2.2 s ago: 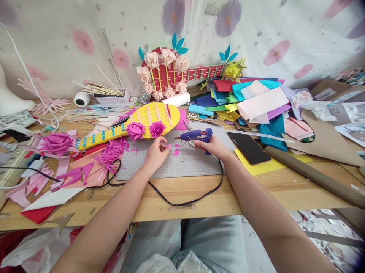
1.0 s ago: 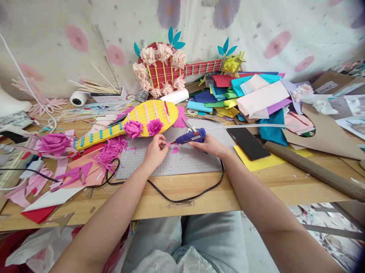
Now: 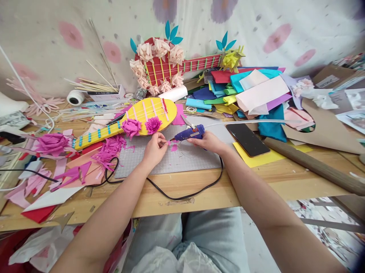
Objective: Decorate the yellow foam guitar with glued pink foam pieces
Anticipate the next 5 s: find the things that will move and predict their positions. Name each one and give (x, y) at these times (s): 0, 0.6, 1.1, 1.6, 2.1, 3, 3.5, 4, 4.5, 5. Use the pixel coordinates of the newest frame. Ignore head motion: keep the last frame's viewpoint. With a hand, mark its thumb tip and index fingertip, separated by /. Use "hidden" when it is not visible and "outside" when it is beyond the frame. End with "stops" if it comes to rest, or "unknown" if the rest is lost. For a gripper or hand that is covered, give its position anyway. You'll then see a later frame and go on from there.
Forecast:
blue hot glue gun: (190, 133) (194, 133) (210, 121) stops
small pink foam piece: (168, 142) (169, 142) (168, 141) (130, 129) (127, 129) (136, 131) (143, 131) (144, 130) (145, 129) hidden
left hand: (168, 144)/(164, 140) (168, 142)/(163, 139) (169, 141)/(164, 140) (135, 129)/(127, 129) (129, 130)/(122, 129) (140, 132)/(132, 127) (148, 132)/(140, 125) (148, 133)/(141, 126) (144, 128)/(140, 126) (145, 130)/(139, 126)
right hand: (187, 140)/(192, 143) (190, 140)/(196, 142) (204, 124)/(209, 128) (208, 136)/(221, 137) (146, 137)/(139, 119) (149, 128)/(148, 113) (151, 126)/(155, 113) (152, 128)/(154, 115) stops

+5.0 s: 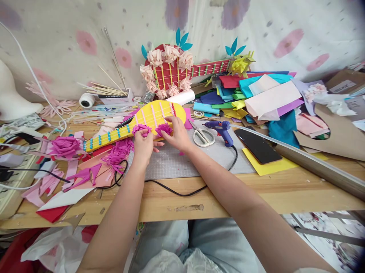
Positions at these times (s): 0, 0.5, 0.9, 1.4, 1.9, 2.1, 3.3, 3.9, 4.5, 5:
blue hot glue gun: (220, 127) (220, 127) (220, 127) (220, 127) (220, 127) (220, 127) (214, 126) (201, 139) stops
left hand: (154, 133)/(149, 129) (154, 134)/(147, 130) (156, 135)/(150, 132) (164, 145)/(164, 138) (182, 153)/(180, 154) (182, 153)/(180, 151) (178, 149)/(176, 145) (176, 143)/(172, 143) stops
right hand: (162, 131)/(164, 120) (161, 131)/(164, 120) (161, 131)/(164, 121) (175, 121)/(174, 117) (216, 150)/(224, 153) (221, 142)/(232, 140) (208, 135)/(208, 133) (197, 146)/(195, 141) stops

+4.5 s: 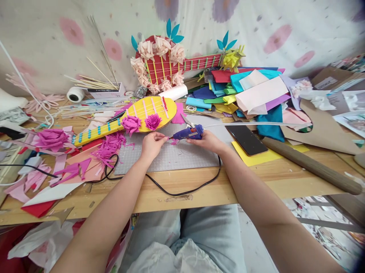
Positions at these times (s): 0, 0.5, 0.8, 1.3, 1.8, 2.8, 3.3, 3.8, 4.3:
blue hot glue gun: (190, 133) (190, 132) (192, 131) (211, 118) (208, 119) stops
small pink foam piece: (168, 139) (168, 138) (168, 137) (169, 138) (170, 135) (170, 122) (164, 128) (161, 129) (158, 130)
left hand: (169, 137)/(165, 138) (169, 138)/(166, 138) (169, 138)/(166, 138) (171, 139)/(167, 137) (167, 138)/(168, 133) (161, 127)/(154, 112) (157, 122)/(153, 103) (158, 122)/(154, 110) (157, 123)/(154, 110)
right hand: (187, 141)/(185, 136) (187, 141)/(187, 137) (188, 139)/(188, 135) (205, 122)/(210, 124) (202, 135)/(213, 137) (171, 118)/(175, 116) (162, 131)/(167, 120) (156, 132)/(165, 123) (158, 131)/(167, 122)

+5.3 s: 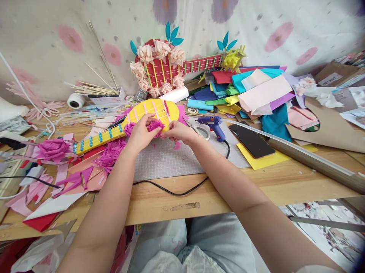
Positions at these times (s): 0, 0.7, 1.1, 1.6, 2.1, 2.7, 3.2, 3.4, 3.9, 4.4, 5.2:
blue hot glue gun: (212, 122) (212, 122) (212, 122) (212, 122) (212, 122) (211, 122) (214, 121) (220, 118) (201, 131) (199, 134) (199, 133)
left hand: (161, 128)/(157, 115) (158, 134)/(154, 114) (157, 135)/(154, 114) (155, 135)/(155, 114) (168, 143)/(172, 139) (177, 148)/(175, 148) (175, 147)/(174, 148) (176, 144)/(175, 145) (178, 143)/(172, 140) stops
right hand: (161, 137)/(169, 127) (163, 128)/(169, 123) (163, 128)/(168, 125) (162, 126)/(166, 123) (190, 136)/(193, 135) (208, 132)/(216, 130) (208, 128)/(213, 129) (211, 124)/(214, 124) (199, 140)/(203, 141) (195, 142)/(199, 142) (195, 142)/(199, 142)

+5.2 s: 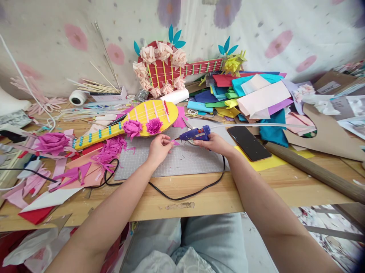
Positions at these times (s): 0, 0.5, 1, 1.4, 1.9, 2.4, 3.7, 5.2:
blue hot glue gun: (197, 133) (219, 120) (210, 124) stops
small pink foam piece: (175, 143) (175, 142) (174, 136) (174, 132) (170, 127) (166, 135) (159, 129) hidden
left hand: (175, 142)/(170, 140) (178, 142)/(171, 139) (176, 136)/(168, 135) (173, 133)/(166, 133) (169, 131)/(164, 127) (158, 130)/(154, 111) (154, 130)/(149, 114) (155, 133)/(153, 115)
right hand: (193, 142)/(197, 143) (210, 124)/(211, 127) (206, 130)/(216, 126) (187, 135)/(191, 134) (171, 127)/(172, 127) (167, 136)/(170, 127) (161, 131)/(163, 123) (175, 129)/(176, 126)

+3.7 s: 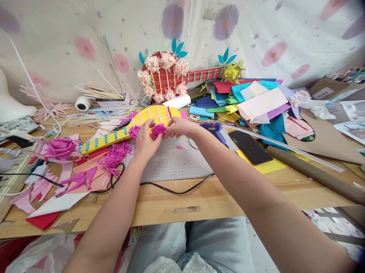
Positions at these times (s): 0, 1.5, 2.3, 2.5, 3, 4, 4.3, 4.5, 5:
blue hot glue gun: (213, 128) (213, 128) (213, 128) (213, 128) (213, 128) (213, 128) (212, 128) (212, 128) (196, 136)
small pink foam piece: (179, 147) (179, 147) (181, 147) (184, 152) (184, 144) (182, 144) (175, 137) stops
left hand: (160, 135)/(155, 120) (160, 138)/(159, 120) (184, 149)/(182, 143) (184, 148)/(187, 147) (182, 146)/(185, 144) (182, 144)/(180, 144) (176, 138)/(175, 138) (176, 137)/(174, 138) (175, 139)/(172, 140)
right hand: (166, 136)/(168, 128) (179, 134)/(180, 130) (183, 139)/(186, 137) (186, 140)/(188, 136) (186, 145)/(186, 140) (187, 142)/(191, 139) unknown

